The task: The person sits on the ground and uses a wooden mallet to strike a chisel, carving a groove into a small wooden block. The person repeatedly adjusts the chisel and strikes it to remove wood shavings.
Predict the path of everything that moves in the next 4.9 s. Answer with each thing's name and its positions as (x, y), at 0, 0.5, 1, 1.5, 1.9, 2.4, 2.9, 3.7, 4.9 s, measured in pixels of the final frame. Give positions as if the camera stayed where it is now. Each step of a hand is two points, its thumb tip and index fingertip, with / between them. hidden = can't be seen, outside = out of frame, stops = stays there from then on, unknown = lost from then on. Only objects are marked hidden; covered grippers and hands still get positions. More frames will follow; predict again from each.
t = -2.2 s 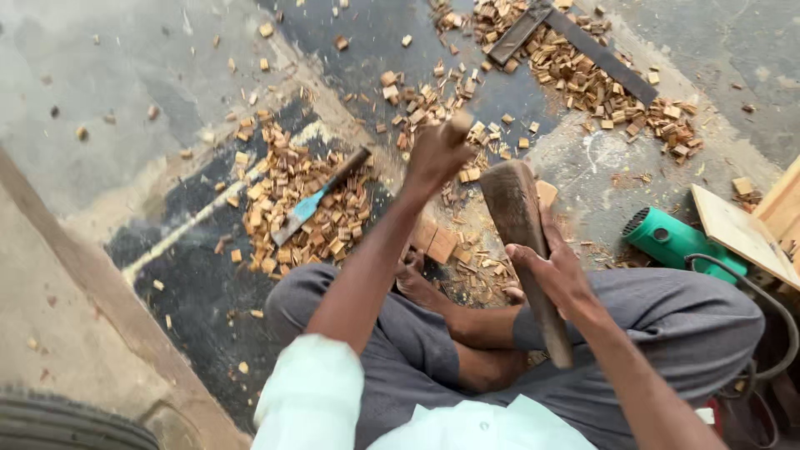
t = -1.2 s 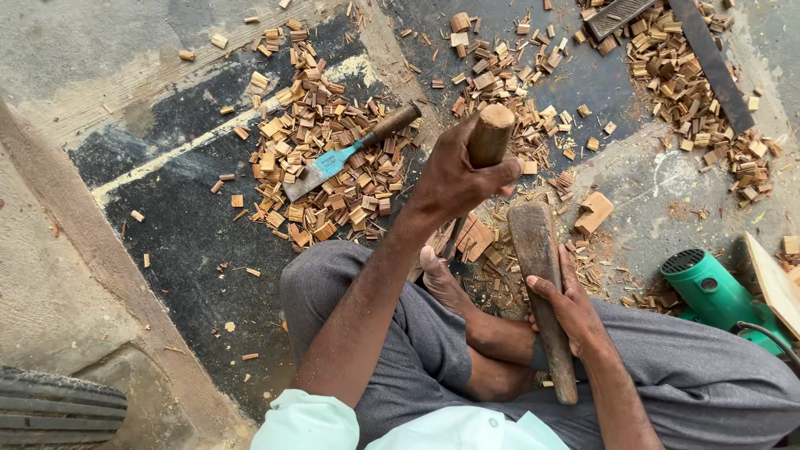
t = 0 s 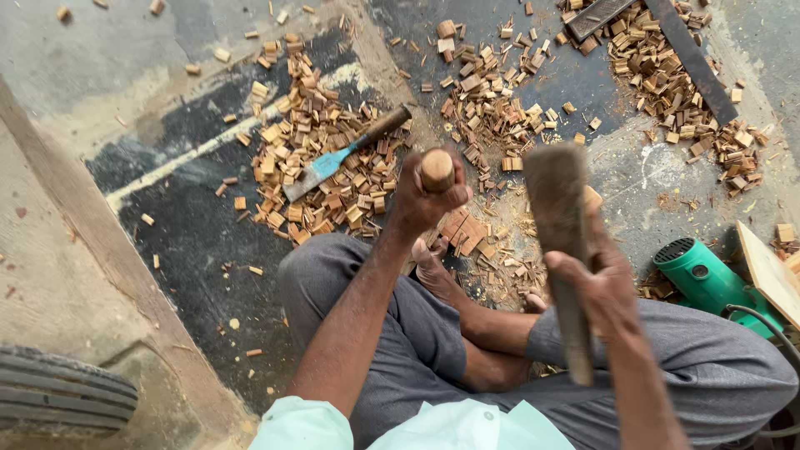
wooden mallet: (564, 247) (489, 148) (472, 254) (567, 241) (540, 294) (514, 285) (524, 288) (527, 282) (525, 273)
narrow chisel with wooden handle: (435, 183) (415, 210) (422, 214) (430, 218) (437, 222) (430, 169) (516, 143) (468, 207) (446, 114)
left hand: (469, 188)/(461, 178) (451, 203)/(442, 188) (453, 221)/(449, 199) (528, 207)/(507, 199) (464, 190)/(467, 198) (474, 162)/(463, 166) (534, 151)/(527, 141) (499, 192)/(492, 188) (483, 104)/(453, 100)
right hand: (556, 254)/(581, 202) (482, 245)/(536, 35) (480, 307)/(459, 195) (559, 288)/(607, 210) (535, 284)/(570, 253) (504, 276)/(540, 243) (511, 279)/(546, 245) (514, 272)/(548, 241) (507, 267)/(544, 232)

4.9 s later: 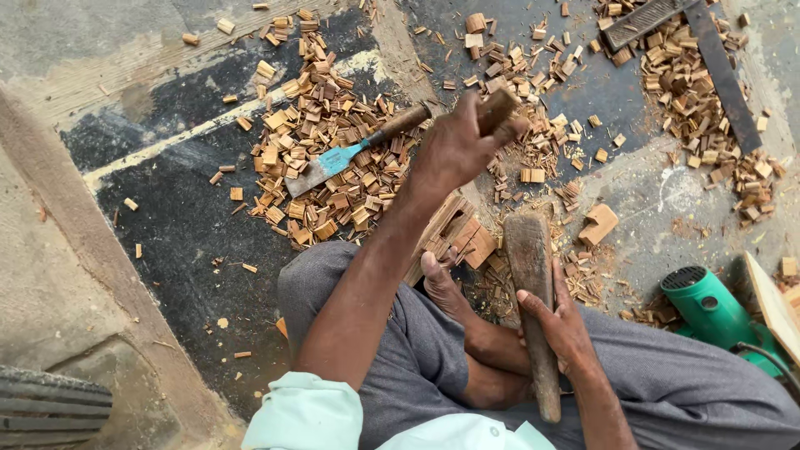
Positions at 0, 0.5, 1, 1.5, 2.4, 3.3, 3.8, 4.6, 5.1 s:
wooden mallet: (535, 302) (522, 317) (539, 349) (583, 373) (734, 321) (764, 350) (764, 323) outside (653, 276)
narrow chisel with wooden handle: (478, 135) (419, 194) stops
wide chisel with blue blade: (355, 150) (345, 167) (453, 234) (444, 242) (478, 220) (447, 208) (490, 224) (520, 247) (526, 268)
left hand: (515, 125)/(478, 114) (386, 148)/(386, 127) (512, 236)/(496, 211) (499, 250)/(476, 251) (520, 233)/(503, 230) (503, 207)/(484, 201) (537, 238)/(520, 225) (563, 270)/(551, 248) (576, 296)/(572, 271)
right hand: (519, 297)/(557, 260) (510, 312)/(549, 279) (534, 367)/(528, 332) (546, 427)/(547, 364) (635, 385)/(672, 352) (658, 391)/(743, 314) (659, 370)/(705, 328) (644, 340)/(689, 267) (652, 346)/(736, 227)

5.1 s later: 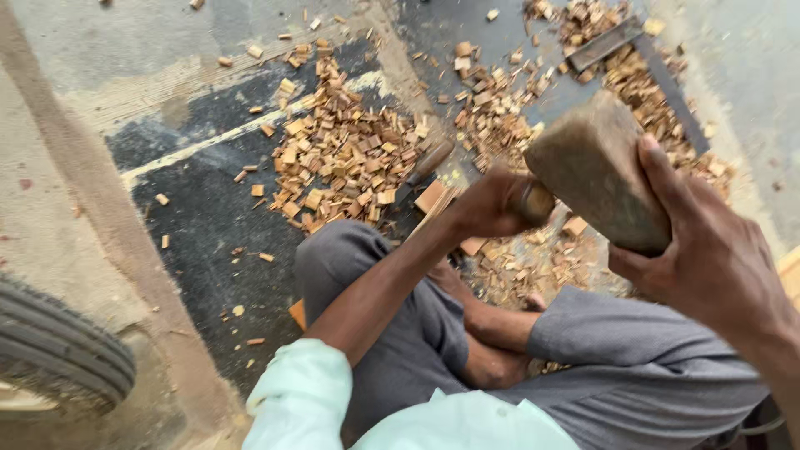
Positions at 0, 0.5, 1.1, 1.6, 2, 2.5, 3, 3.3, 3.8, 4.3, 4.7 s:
wooden mallet: (612, 188) (652, 218) (708, 182) (604, 217) (606, 222) (737, 266) (642, 235) (641, 244) (606, 158) (663, 147) (608, 206)
wide chisel with blue blade: (515, 204) (497, 162) (506, 197) (496, 213) (506, 179) (503, 199) (508, 198) (488, 176) (485, 177) (513, 181) (489, 175)
left hand: (558, 221)/(552, 203) (538, 176)/(515, 176) (536, 212)/(527, 203) (520, 229)/(523, 210) (527, 203)/(523, 196) (528, 224)/(526, 209) (516, 223)/(513, 216) (510, 195)/(502, 188) (513, 204)/(512, 183) (527, 198)/(528, 178) (512, 196)/(497, 183)
right hand: (620, 248)/(664, 135) (612, 273)/(701, 175) (604, 265)/(667, 160) (581, 282)/(609, 198) (584, 275)/(659, 178) (625, 276)/(728, 180) (604, 290)/(710, 203) (599, 295)/(706, 210) (604, 225)/(650, 160) (591, 212)/(669, 114) (599, 267)/(665, 170)

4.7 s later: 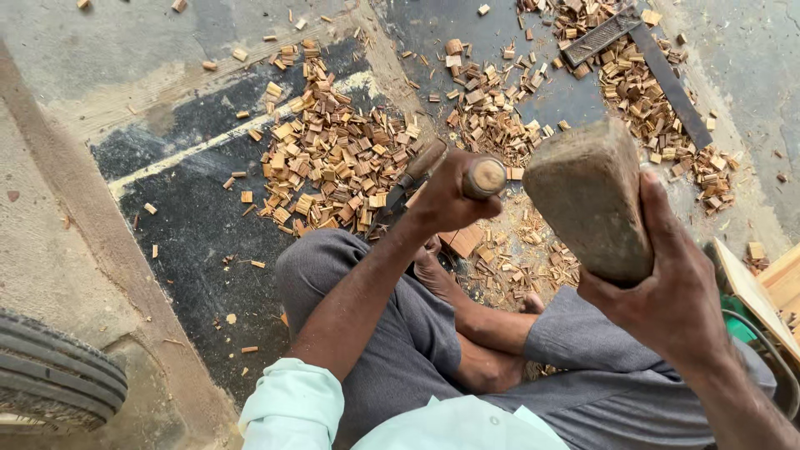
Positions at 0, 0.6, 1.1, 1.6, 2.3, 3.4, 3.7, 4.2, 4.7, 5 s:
wooden mallet: (600, 215) (678, 139) (595, 180) (545, 296) (524, 295) (525, 286) (526, 283) (732, 203) (628, 201) (614, 244)
narrow chisel with wooden handle: (412, 172) (412, 172) (412, 172) (412, 172) (412, 172) (489, 157) (475, 163) (498, 205) (481, 204) (477, 228)
wide chisel with blue blade: (475, 184) (483, 178) (508, 190) (371, 150) (361, 156) stops
left hand: (502, 203)/(486, 190) (516, 195)/(515, 174) (528, 224)/(537, 219) (449, 133)/(426, 111) (459, 222)/(450, 218) (521, 145)/(506, 148) (505, 166)/(491, 169) (516, 208)/(509, 194) (504, 219)/(502, 210) (504, 235)/(499, 223)
right hand: (592, 278)/(660, 177) (582, 251)/(588, 139) (593, 250)/(655, 151) (529, 282)/(537, 268) (508, 282)/(524, 253) (505, 276)/(521, 260) (513, 276)/(524, 263) (670, 230)/(705, 184) (590, 245)/(626, 185) (596, 276)/(652, 197)

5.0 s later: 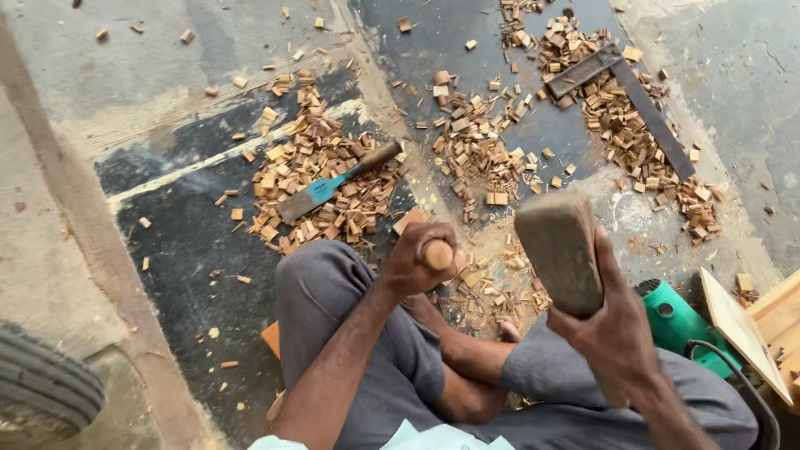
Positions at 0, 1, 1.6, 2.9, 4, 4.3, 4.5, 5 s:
wooden mallet: (569, 275) (547, 312) (682, 261) (560, 293) (632, 209) (610, 222) (607, 213) (624, 131)
narrow chisel with wooden handle: (435, 255) (411, 185) (453, 202) (461, 164) (494, 172) (482, 157) (463, 164) (485, 171)
left hand: (463, 263)/(459, 251) (448, 177)/(437, 175) (480, 209)/(477, 201) (497, 162)/(482, 143) (515, 187)/(512, 179) (517, 164)/(511, 150) (495, 171)/(492, 157) (510, 177)/(501, 167)
right hand: (552, 307)/(603, 230) (523, 335)/(562, 273) (560, 253)/(583, 208) (537, 304)/(572, 263) (588, 236)/(640, 167) (577, 249)/(620, 190) (571, 249)/(622, 180) (575, 169)/(623, 97)

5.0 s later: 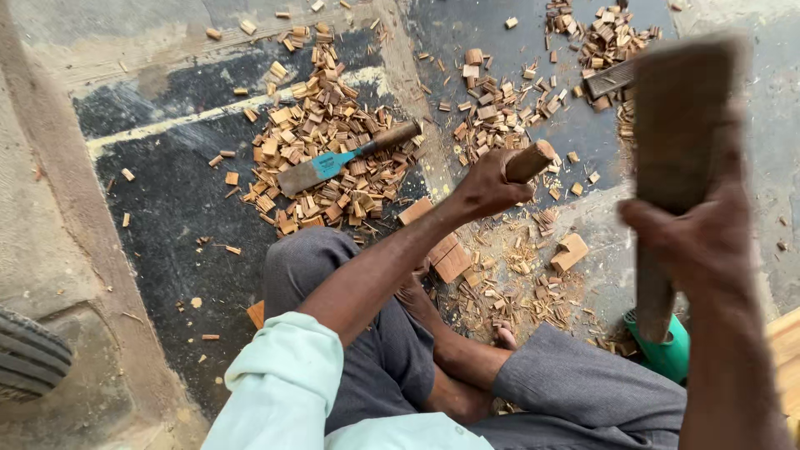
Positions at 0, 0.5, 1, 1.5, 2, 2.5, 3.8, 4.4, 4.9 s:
wooden mallet: (678, 169) (706, 152) (597, 206) (525, 305) (527, 304) (539, 328) outside (372, 412) (400, 407)
narrow chisel with wooden handle: (506, 179) (511, 173) (508, 183) (390, 231) (433, 151) (378, 283) (387, 298) (392, 297) (388, 290)
left hand: (530, 187)/(522, 174) (529, 183)/(525, 168) (531, 201)/(528, 184) (429, 260)/(431, 249) (467, 146)/(444, 115) (397, 279)/(389, 279) (408, 287)/(399, 287) (415, 290)/(404, 286) (406, 284)/(400, 273)
right hand: (613, 201)/(684, 129) (633, 187)/(678, 133) (586, 223)/(621, 157) (510, 299)/(525, 269) (514, 299)/(528, 274) (507, 386)/(557, 308) outside/(434, 413) outside/(348, 420) (426, 444)/(362, 417)

